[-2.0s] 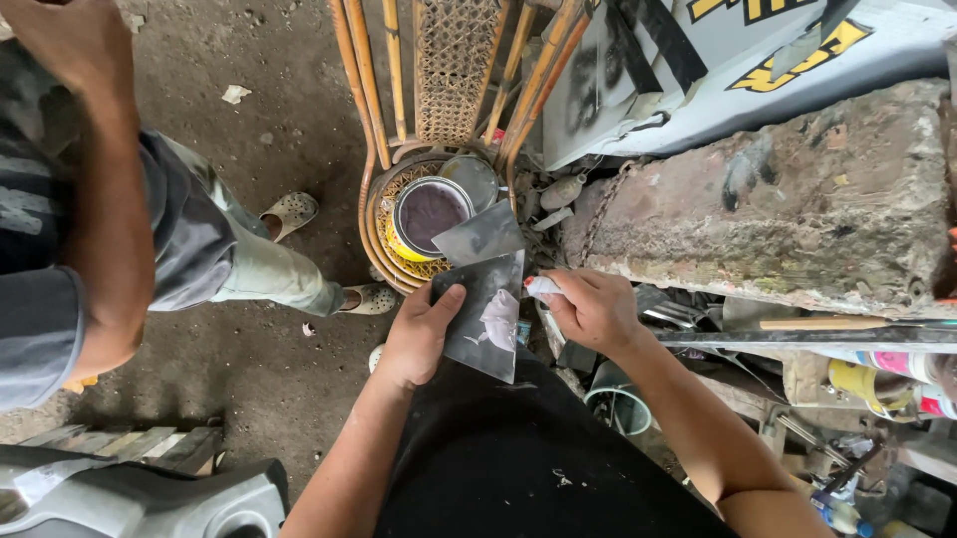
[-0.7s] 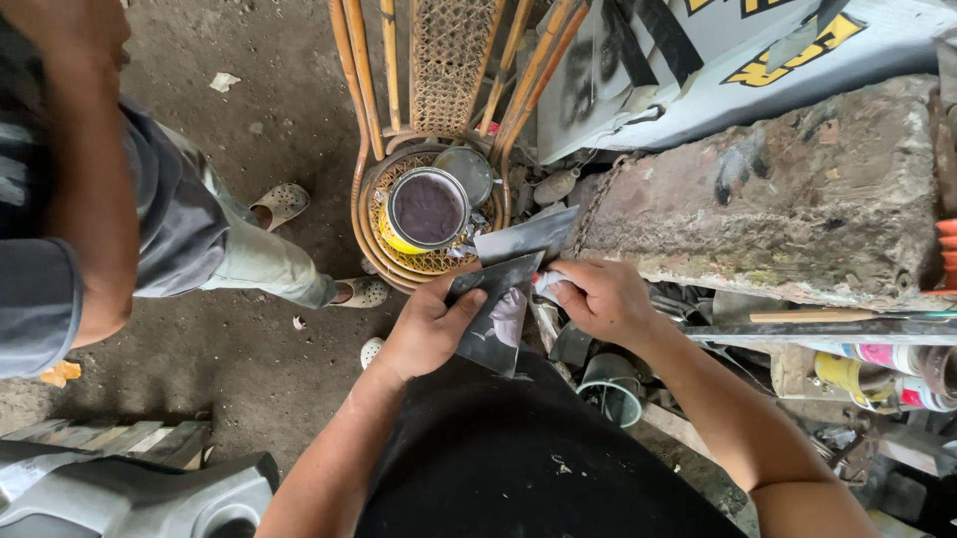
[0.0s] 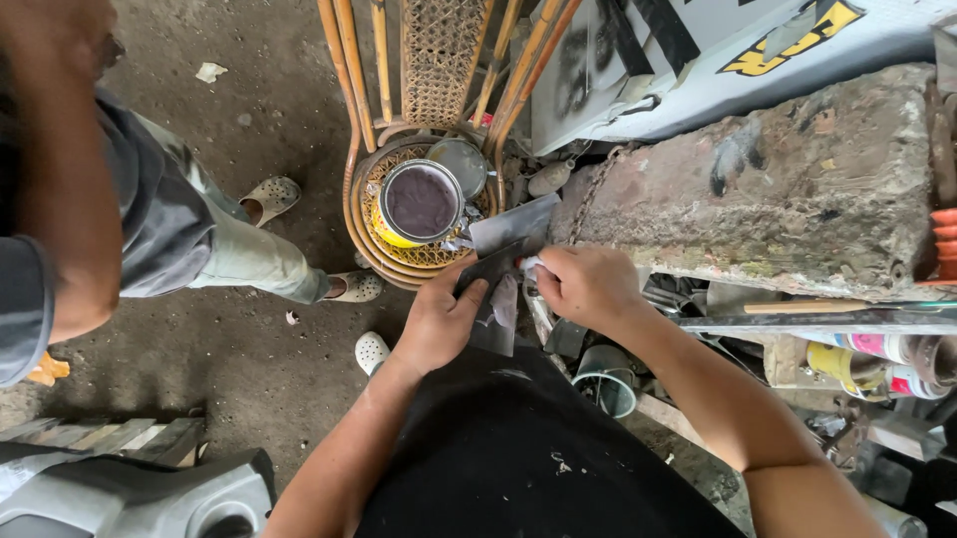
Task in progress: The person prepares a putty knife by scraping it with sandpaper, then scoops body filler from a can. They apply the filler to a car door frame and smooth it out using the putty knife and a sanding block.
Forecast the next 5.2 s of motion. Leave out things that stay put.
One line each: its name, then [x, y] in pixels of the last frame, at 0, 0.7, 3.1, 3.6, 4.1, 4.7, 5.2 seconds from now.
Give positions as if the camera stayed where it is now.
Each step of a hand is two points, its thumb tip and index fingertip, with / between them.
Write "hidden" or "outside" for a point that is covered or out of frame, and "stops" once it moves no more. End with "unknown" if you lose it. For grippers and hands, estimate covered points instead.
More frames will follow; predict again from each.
metal putty knife with filler blob: [493, 303] [416, 310] hidden hidden outside outside outside
plain metal putty knife: [514, 226] [399, 230] hidden hidden outside outside outside
left hand: [483, 285]/[476, 259] [387, 300]/[397, 283] unknown
right hand: [537, 270]/[552, 271] [553, 251]/[551, 246] unknown

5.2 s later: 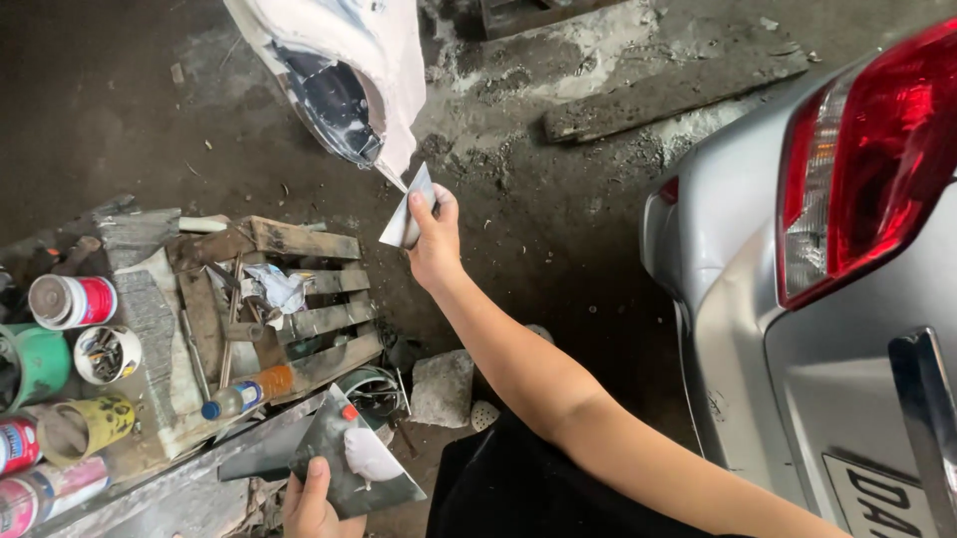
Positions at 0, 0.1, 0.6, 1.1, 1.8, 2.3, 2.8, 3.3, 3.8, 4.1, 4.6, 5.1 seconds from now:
metal putty knife with filler blob: [353, 459] [350, 462] [347, 473] [349, 476] [327, 462] [330, 463] [302, 486] [312, 482] [314, 454] [287, 491] [316, 465] [306, 447]
plain metal putty knife: [408, 211] [405, 209] [389, 208] [369, 190] [465, 242] [448, 148] [597, 341] [511, 299] [332, 435] [326, 479] [358, 471] [348, 480]
left hand: [318, 461]/[322, 429] [315, 462]/[320, 432] [309, 478]/[315, 445] [310, 484]/[320, 455] [278, 487]/[295, 426] [282, 485]/[299, 442] [247, 520]/[264, 448] [263, 517]/[278, 448] [291, 484]/[287, 438] [279, 524]/[273, 479] [268, 485]/[271, 454] [292, 477]/[289, 445]
right hand: [418, 194]/[426, 185] [416, 192]/[427, 184] [399, 189]/[416, 183] [379, 171]/[400, 159] [471, 247]/[475, 213] [454, 138]/[465, 101] [595, 329]/[596, 323] [520, 301]/[507, 278] [376, 466]/[319, 450] outside/[323, 535] [401, 510]/[360, 483] outside/[344, 519]

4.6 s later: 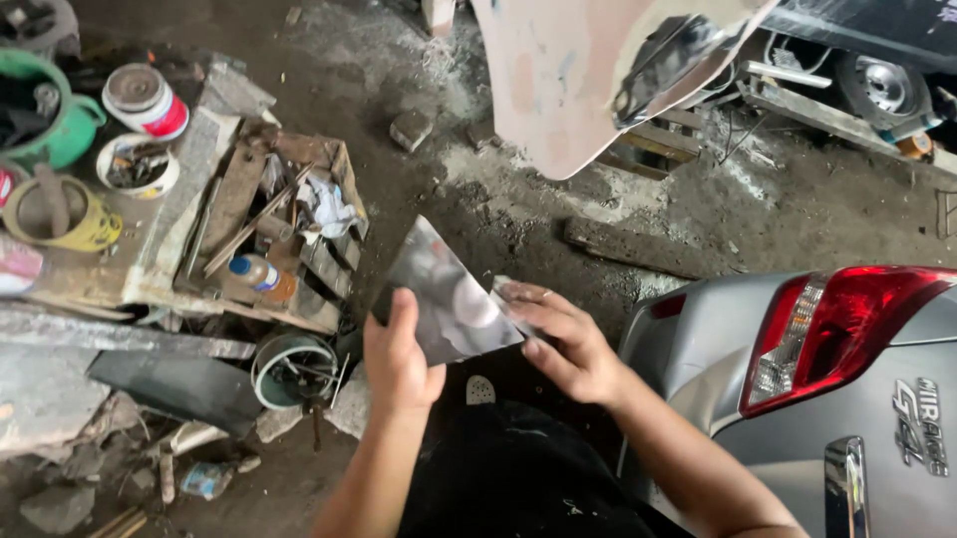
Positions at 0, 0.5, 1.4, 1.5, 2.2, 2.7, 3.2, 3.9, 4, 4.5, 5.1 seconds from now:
metal putty knife with filler blob: [443, 299] [437, 284] [462, 293] [447, 298] [397, 279] [416, 307] [404, 284] [472, 283] [490, 281] [633, 268] [755, 223]
plain metal putty knife: [511, 303] [495, 309] [496, 305] [483, 343] [482, 313] [497, 282] [491, 318] [560, 310] [556, 322] [739, 286] [830, 256]
left hand: [401, 292]/[409, 274] [420, 298]/[414, 279] [453, 318]/[452, 292] [426, 315]/[420, 289] [377, 293]/[384, 272] [412, 333]/[408, 293] [386, 286]/[402, 260] [459, 289]/[461, 286] [475, 287]/[476, 280] [621, 270]/[621, 264] [742, 202]/[741, 200]
right hand: [531, 346]/[508, 313] [503, 375]/[479, 334] [498, 384]/[478, 348] [493, 392]/[470, 358] [491, 375]/[471, 335] [483, 358]/[468, 315] [501, 382]/[485, 333] [535, 376]/[537, 327] [539, 396]/[530, 351] [716, 333]/[737, 289] [830, 290]/[831, 252]

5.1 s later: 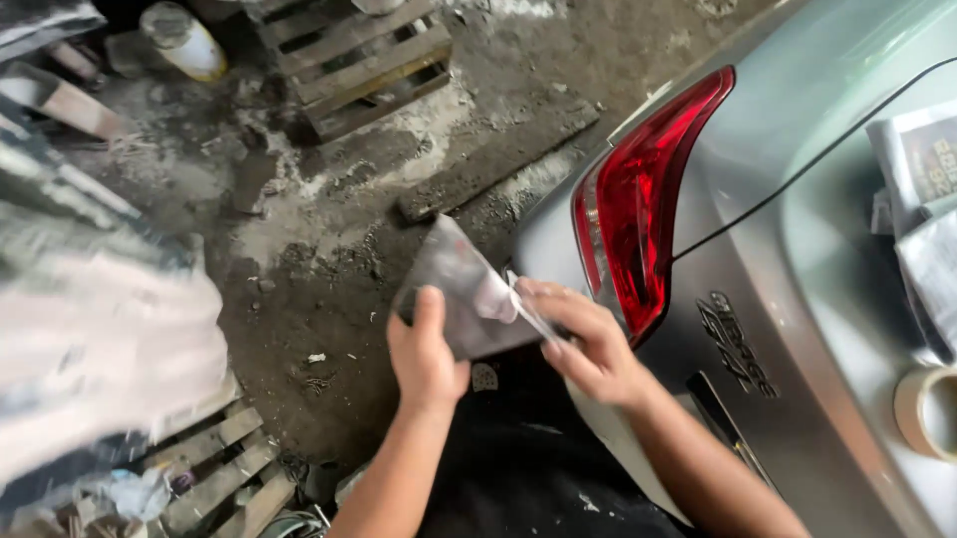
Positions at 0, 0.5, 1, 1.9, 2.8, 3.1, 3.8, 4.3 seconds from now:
metal putty knife with filler blob: [462, 293] [365, 140] [344, 2] outside outside outside outside outside
plain metal putty knife: [529, 309] [408, 153] [374, 0] outside outside outside outside outside
left hand: [428, 291]/[437, 273] [345, 152]/[356, 144] [322, 2]/[338, 9] outside outside outside outside outside
right hand: [549, 347]/[526, 307] [400, 221]/[381, 173] [375, 65]/[347, 21] outside outside outside outside outside

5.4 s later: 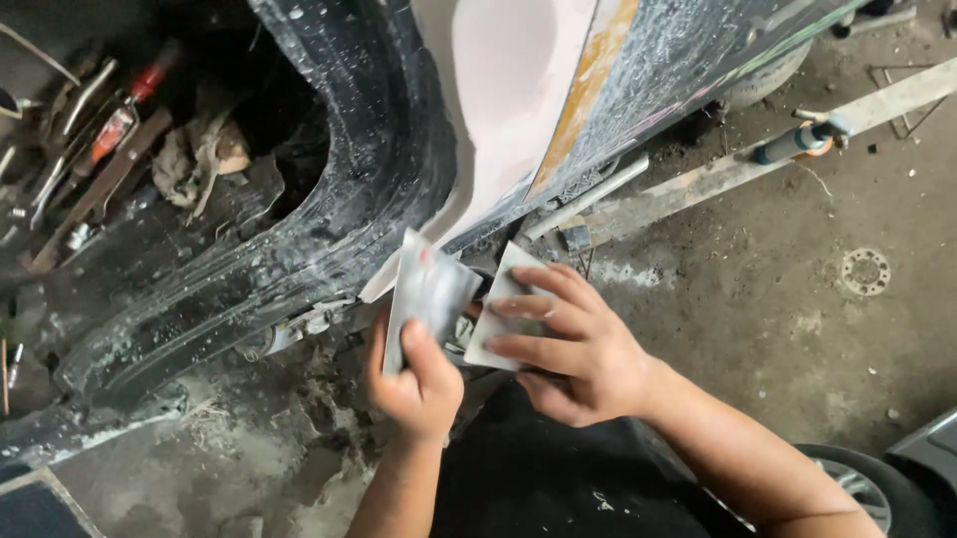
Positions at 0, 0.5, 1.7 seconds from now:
metal putty knife with filler blob: [429, 296] [407, 267] [368, 304]
plain metal putty knife: [505, 309] [478, 291] [482, 267]
left hand: [414, 317]/[412, 284] [397, 290]/[403, 274] [332, 313]/[335, 276]
right hand: [527, 375]/[496, 346] [489, 357]/[457, 330] [502, 330]/[472, 287]

